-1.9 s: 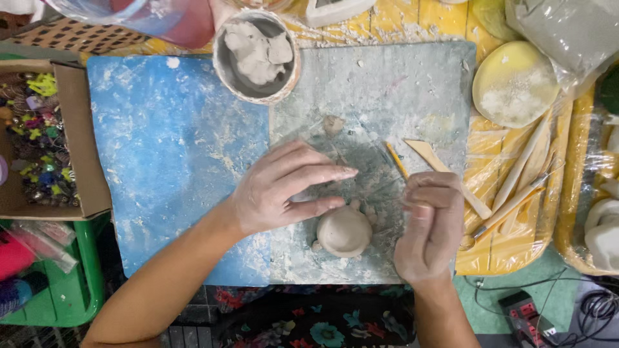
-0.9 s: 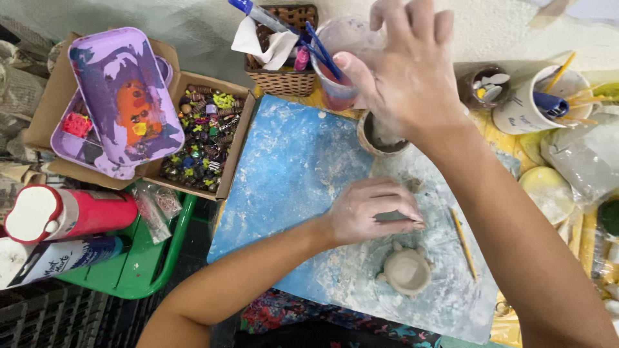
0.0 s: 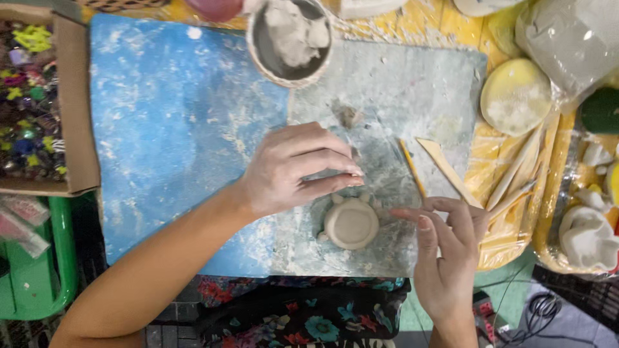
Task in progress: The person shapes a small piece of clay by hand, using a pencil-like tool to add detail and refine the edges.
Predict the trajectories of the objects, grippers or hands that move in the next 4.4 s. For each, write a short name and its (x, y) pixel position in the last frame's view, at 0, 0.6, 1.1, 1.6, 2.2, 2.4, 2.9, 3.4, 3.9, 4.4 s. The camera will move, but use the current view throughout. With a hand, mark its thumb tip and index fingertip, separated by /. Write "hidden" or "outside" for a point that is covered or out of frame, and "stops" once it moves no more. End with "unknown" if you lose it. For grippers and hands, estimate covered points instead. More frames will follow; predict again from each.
left hand: (356, 185)/(351, 172) (355, 182)/(354, 168) (349, 175)/(355, 163) (356, 185)/(356, 171) (349, 179)/(355, 170) (349, 182)/(354, 173) (357, 218)/(365, 205) (372, 240)/(382, 226) (373, 243)/(382, 224) (363, 217)/(376, 188)
right hand: (424, 217)/(399, 208) (404, 218)/(386, 211) (405, 218)/(386, 212) (398, 222)/(384, 209) (404, 233)/(387, 218) (403, 232)/(390, 221) (378, 238)/(386, 226) (378, 239)/(390, 226) (376, 242)/(394, 229) (373, 232)/(388, 225)

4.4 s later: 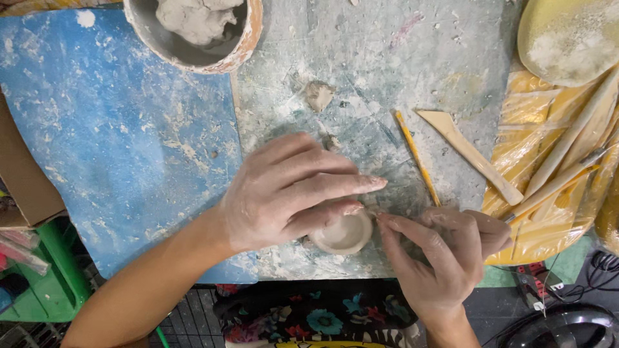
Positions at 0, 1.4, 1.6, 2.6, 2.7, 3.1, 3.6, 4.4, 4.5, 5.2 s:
thin yellow pencil-like tool: (418, 159) (418, 159) (418, 159) (418, 159) (409, 160) (450, 198) (443, 216) (437, 207) stops
left hand: (355, 219)/(369, 184) (368, 244)/(357, 218) (366, 245)/(354, 217) (361, 230)/(360, 210) (360, 233)/(355, 215) (361, 220)/(352, 204) (356, 225)/(352, 209) stops
right hand: (379, 223)/(394, 219) (379, 247)/(382, 230) (381, 246)/(383, 230) (408, 213)/(447, 198) (416, 203)/(439, 196) (468, 236)/(490, 232) (507, 217)/(491, 209) (482, 205)/(474, 201) stops

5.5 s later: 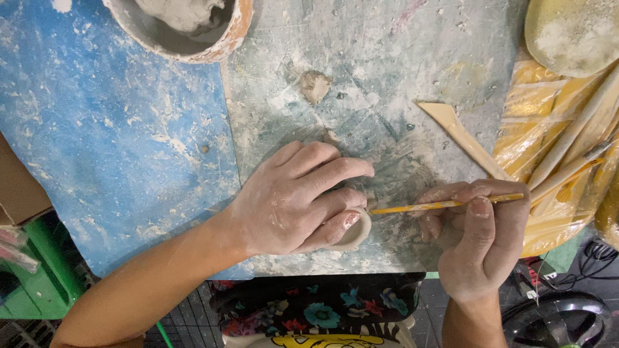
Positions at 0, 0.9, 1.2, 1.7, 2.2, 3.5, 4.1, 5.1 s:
thin yellow pencil-like tool: (446, 204) (413, 266) (413, 266) (409, 265) (407, 265) (437, 223) (450, 233) (395, 260)
right hand: (486, 202)/(477, 195) (412, 274)/(440, 269) (416, 277)/(435, 266) (403, 267)/(427, 269) (412, 267)/(418, 258) (442, 222)/(448, 208) (466, 237)/(473, 221) (411, 280)/(416, 274)

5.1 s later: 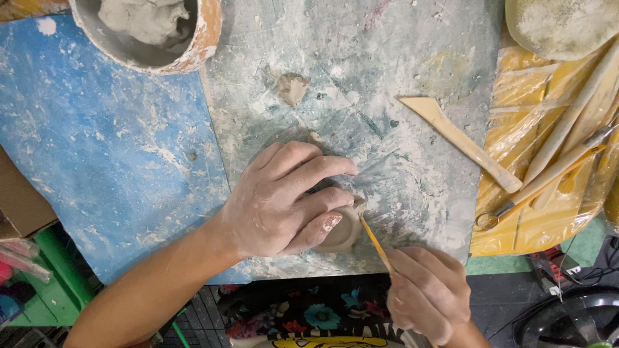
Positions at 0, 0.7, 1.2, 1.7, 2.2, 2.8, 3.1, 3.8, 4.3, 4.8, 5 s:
thin yellow pencil-like tool: (386, 261) (390, 259) (388, 257) (424, 251) (430, 234) (430, 222) (425, 228) (424, 211) (428, 227) (394, 249) (389, 254)
left hand: (342, 217)/(339, 201) (341, 218)/(338, 203) (341, 218)/(337, 202) (346, 221)/(344, 201) (343, 220)/(351, 199) (335, 222)/(359, 185) (335, 225)/(354, 191) (331, 223)/(347, 188) (327, 217)/(345, 184) stops
right hand: (404, 281)/(410, 275) (401, 267)/(405, 262) (406, 267)/(403, 266) (426, 242)/(427, 234) (429, 223)/(424, 217) (439, 221)/(436, 209) (424, 217)/(420, 211) (430, 207)/(421, 199) (435, 220)/(429, 215) (398, 240)/(403, 234) (383, 240)/(391, 239)

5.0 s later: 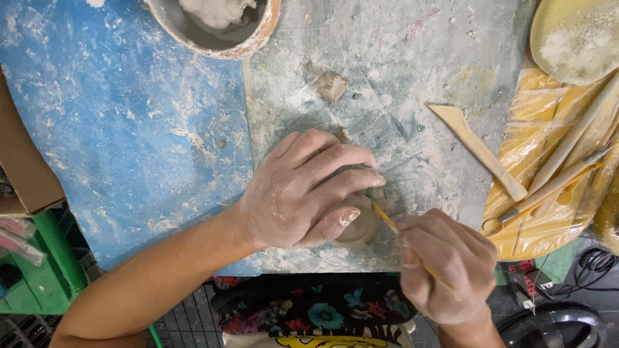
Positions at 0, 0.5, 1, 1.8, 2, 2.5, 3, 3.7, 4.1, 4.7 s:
thin yellow pencil-like tool: (413, 246) (400, 243) (397, 252) (396, 256) (395, 254) (471, 246) (445, 191) (383, 196) stops
tiny bit of grey clay: (344, 134) (344, 134) (344, 134) (344, 134) (344, 134) (344, 134) (344, 134) (354, 142) (364, 178) (388, 133)
left hand: (360, 208)/(370, 178) (365, 208)/(370, 181) (364, 206)/(372, 180) (361, 206)/(371, 179) (360, 206)/(370, 178) (361, 197)/(367, 178) (283, 228)/(275, 212) (280, 214)/(275, 197) (340, 202)/(365, 169) (332, 176)/(335, 152)
right hand: (404, 234)/(413, 232) (413, 280)/(411, 254) (409, 263)/(410, 266) (410, 268)/(415, 280) (406, 265)/(407, 273) (489, 253)/(508, 248) (455, 194)/(475, 198) (348, 151)/(353, 146) (355, 172)/(375, 176) (393, 135)/(399, 142)

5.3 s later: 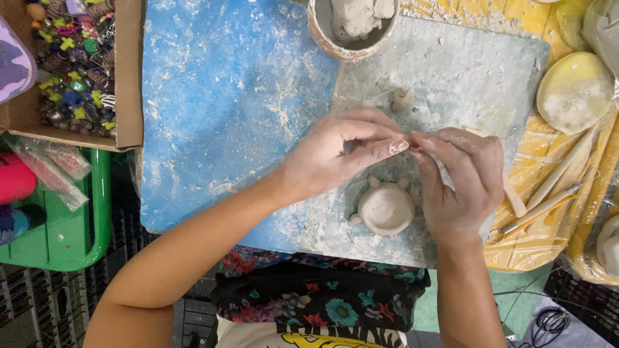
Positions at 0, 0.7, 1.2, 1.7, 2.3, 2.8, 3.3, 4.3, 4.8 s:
tiny bit of grey clay: (411, 142) (400, 143) (382, 108) (390, 102) (391, 121) (398, 119) (394, 116) (398, 121) hidden
left hand: (398, 153)/(408, 143) (392, 151)/(406, 144) (371, 115)/(379, 112) (372, 113)/(393, 98) (380, 125)/(402, 119) (382, 127)/(399, 114) (382, 125)/(401, 117) (383, 129)/(394, 118) (398, 149)/(390, 133)
right hand: (411, 150)/(424, 142) (403, 155)/(413, 141) outside outside (395, 132)/(406, 136) (399, 124)/(417, 125) (392, 131)/(404, 114) (403, 148)/(430, 121) outside

